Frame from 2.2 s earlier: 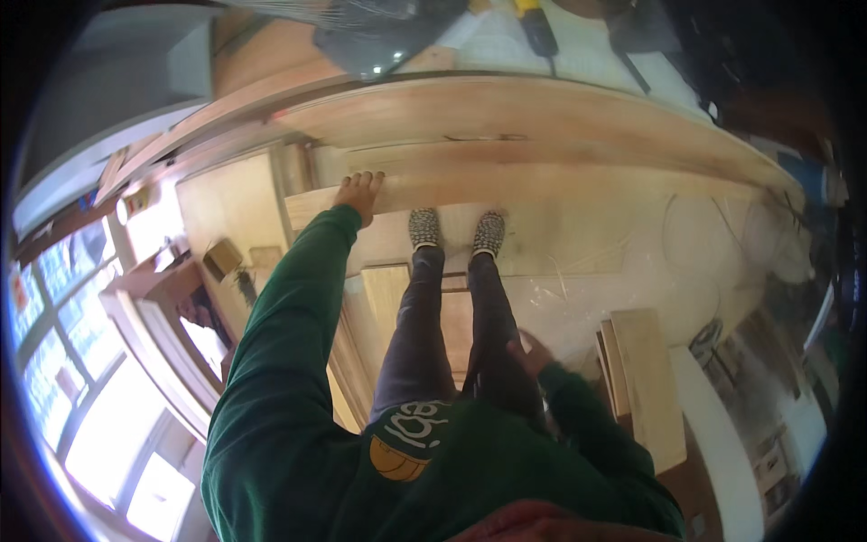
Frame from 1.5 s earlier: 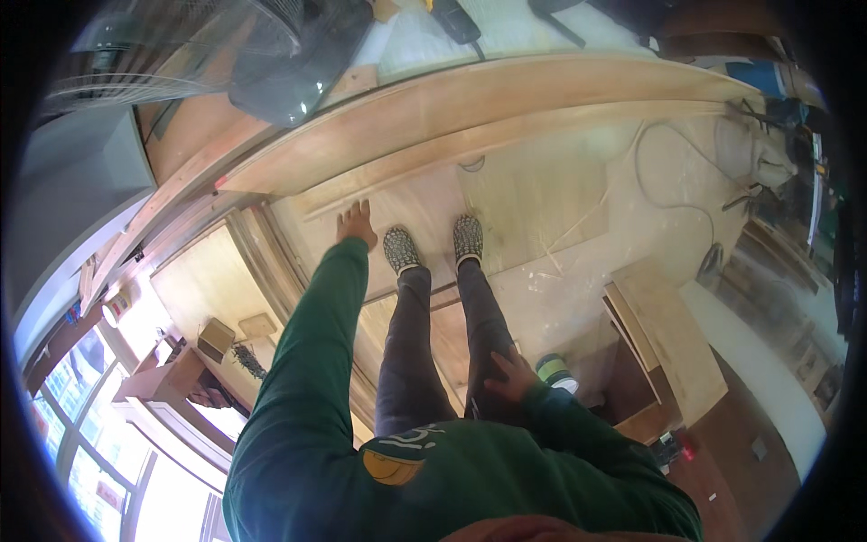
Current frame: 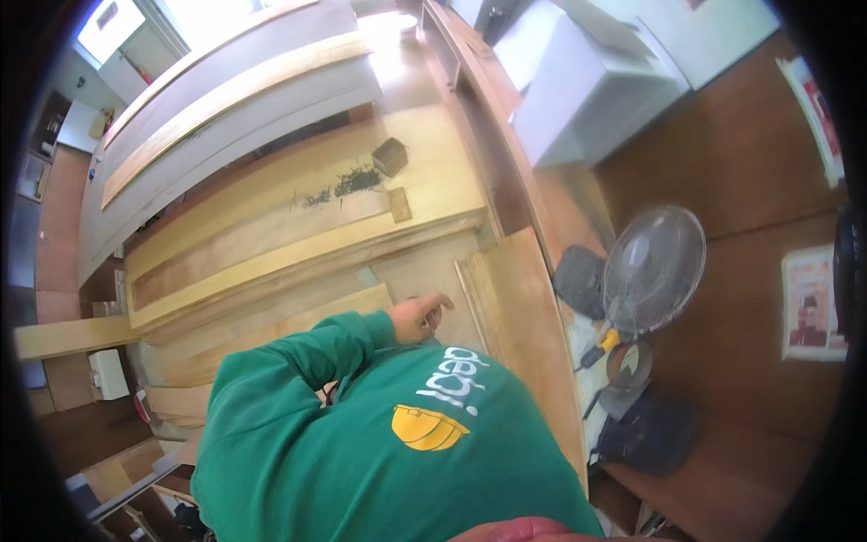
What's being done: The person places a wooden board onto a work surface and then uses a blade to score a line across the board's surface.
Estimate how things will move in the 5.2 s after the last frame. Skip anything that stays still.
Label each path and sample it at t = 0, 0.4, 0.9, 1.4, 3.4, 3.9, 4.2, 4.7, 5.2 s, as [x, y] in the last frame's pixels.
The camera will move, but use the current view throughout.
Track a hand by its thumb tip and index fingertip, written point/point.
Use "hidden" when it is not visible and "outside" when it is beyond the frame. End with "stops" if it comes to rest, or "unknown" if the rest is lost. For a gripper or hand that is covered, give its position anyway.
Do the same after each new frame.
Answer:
left hand: [439, 329]/[443, 321] [358, 284]/[348, 291] [309, 346]/[299, 353] [351, 349]/[344, 358] [368, 366]/[364, 373] [364, 364]/[363, 367] [372, 375]/[370, 381] [352, 358]/[352, 368] [349, 341]/[349, 351]
right hand: [514, 418]/[511, 425] [513, 377]/[514, 383] [503, 337]/[506, 342] [522, 302]/[522, 304] [533, 285]/[533, 284] [522, 266]/[526, 272] [524, 263]/[531, 272] [510, 309]/[504, 303] [493, 296]/[491, 293]

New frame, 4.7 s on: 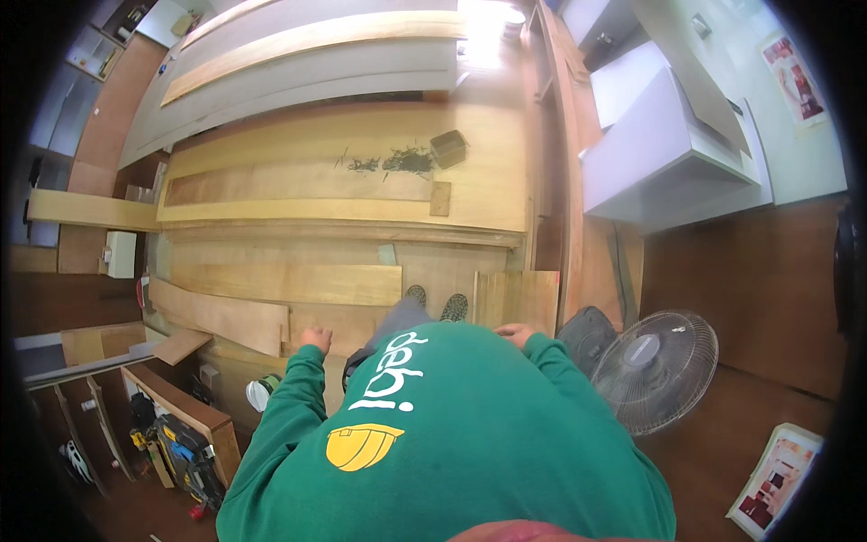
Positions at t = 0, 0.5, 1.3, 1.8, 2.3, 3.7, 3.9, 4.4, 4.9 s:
left hand: [330, 329]/[328, 338] [334, 312]/[331, 320] [426, 74]/[414, 78] [481, 47]/[469, 47] [442, 25]/[428, 30] [434, 16]/[423, 10] [435, 17]/[423, 12] [437, 13]/[425, 10] [433, 19]/[420, 19]
right hand: [494, 340]/[492, 331] [481, 323]/[481, 318] [570, 157]/[573, 157] [536, 104]/[541, 109] [554, 106]/[558, 111] [577, 37]/[580, 45] [584, 9]/[586, 15] outside outside

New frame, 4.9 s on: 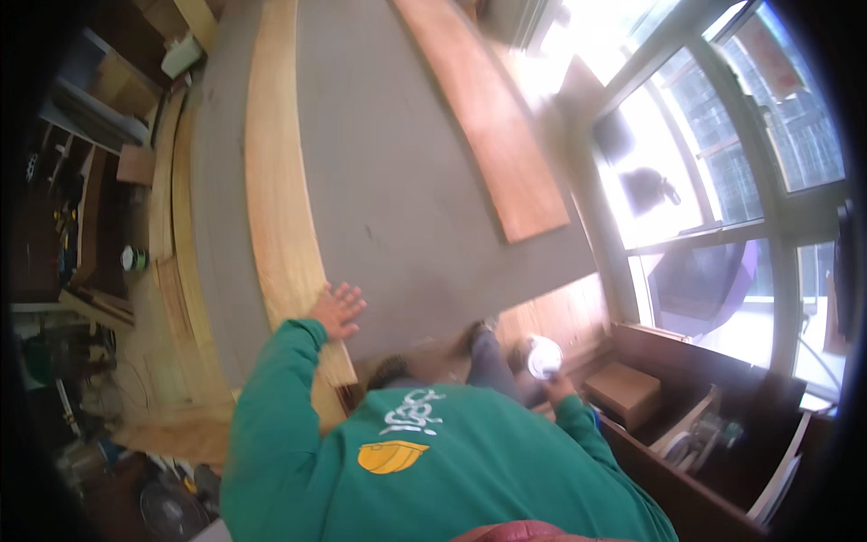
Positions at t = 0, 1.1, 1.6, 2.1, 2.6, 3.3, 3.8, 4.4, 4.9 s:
reddish plywood board: [470, 84] [524, 217] [529, 215] [478, 116] [484, 105] [521, 206] [526, 214] [528, 215] [506, 161]
left hand: [354, 326]/[361, 303] [501, 256]/[499, 237] [506, 255]/[502, 234] [514, 258]/[492, 236] stops
right hand: [537, 379]/[541, 372] [545, 239]/[566, 210] [549, 239]/[569, 210] [543, 249]/[562, 216] [549, 246]/[568, 216] [545, 242]/[563, 213] [546, 240]/[564, 213] [547, 241]/[565, 214] [554, 252]/[570, 220]

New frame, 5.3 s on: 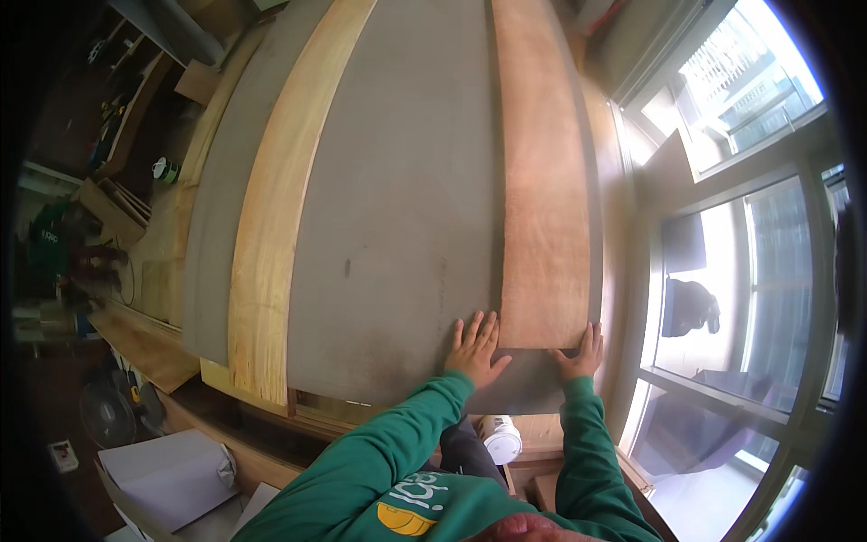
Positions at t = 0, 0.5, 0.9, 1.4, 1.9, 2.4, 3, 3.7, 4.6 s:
reddish plywood board: [545, 165] [543, 163] [549, 200] [545, 300] [543, 303] [544, 305] [550, 310] [554, 310] [531, 153]
right hand: [551, 354]/[592, 325] [556, 354]/[592, 324] [558, 355]/[595, 323] [571, 402]/[601, 383] [553, 343]/[591, 320] [558, 345]/[592, 316] [560, 345]/[593, 318] [561, 346]/[594, 319] [564, 384]/[599, 356]

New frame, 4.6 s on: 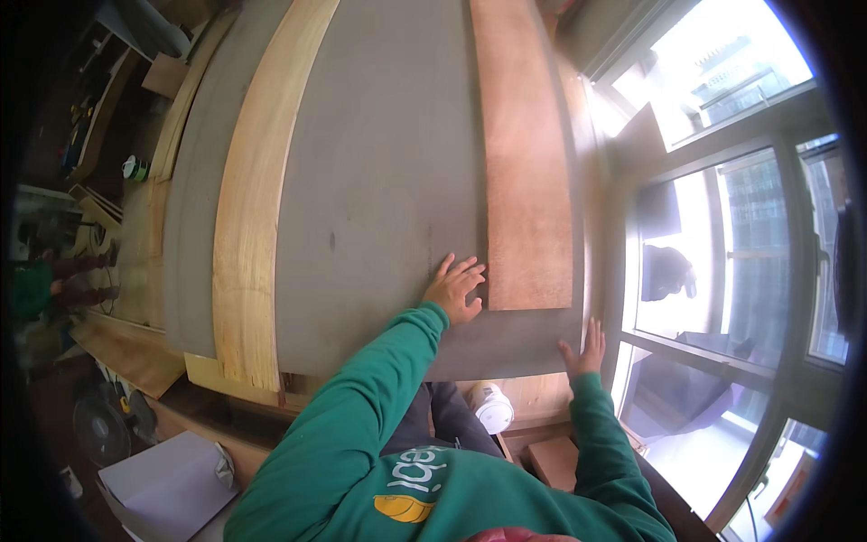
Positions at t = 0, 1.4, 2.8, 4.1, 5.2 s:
reddish plywood board: [524, 142] [524, 142] [524, 142] [524, 142] [536, 53]
left hand: [477, 300]/[482, 281] [562, 362]/[550, 357] [695, 214]/[689, 221] outside outside
right hand: [560, 347]/[593, 319] [625, 349]/[627, 352] [648, 225]/[648, 231] [602, 13]/[603, 19] outside

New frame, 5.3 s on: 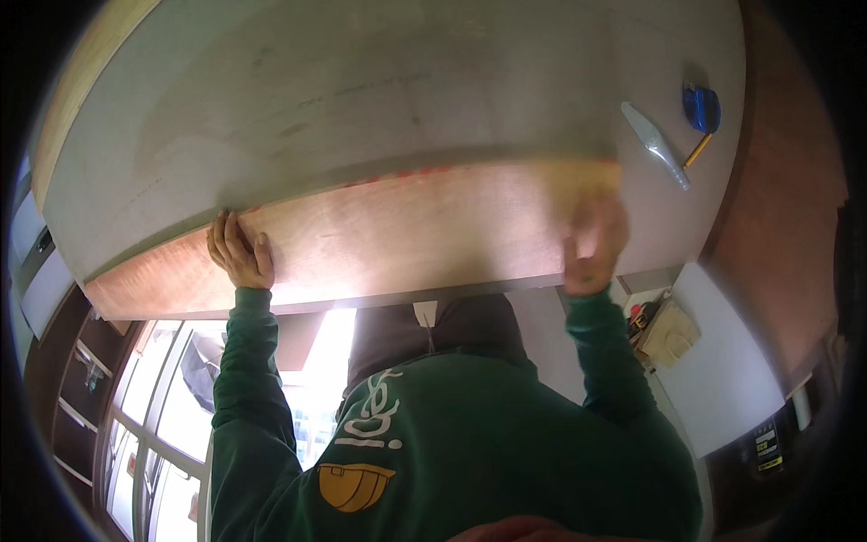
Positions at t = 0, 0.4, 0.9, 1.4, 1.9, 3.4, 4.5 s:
reddish plywood board: [359, 241] [362, 247] [340, 250] [327, 248] [317, 248] [258, 256] [255, 262]
silver scoring knife: [656, 144] [656, 144] [656, 144] [656, 144] hidden [150, 234] [152, 208]
left hand: [261, 235]/[229, 214] [259, 228]/[231, 209] [263, 224]/[238, 212] [263, 240]/[214, 250] [262, 244]/[214, 252] [193, 311]/[194, 316] [233, 316]/[192, 316]
right hand: [570, 228]/[596, 198] [605, 195]/[622, 181] [618, 187]/[626, 176] [668, 174]/[677, 148] [655, 161]/[658, 153] [165, 249]/[168, 244] [156, 226]/[167, 219]

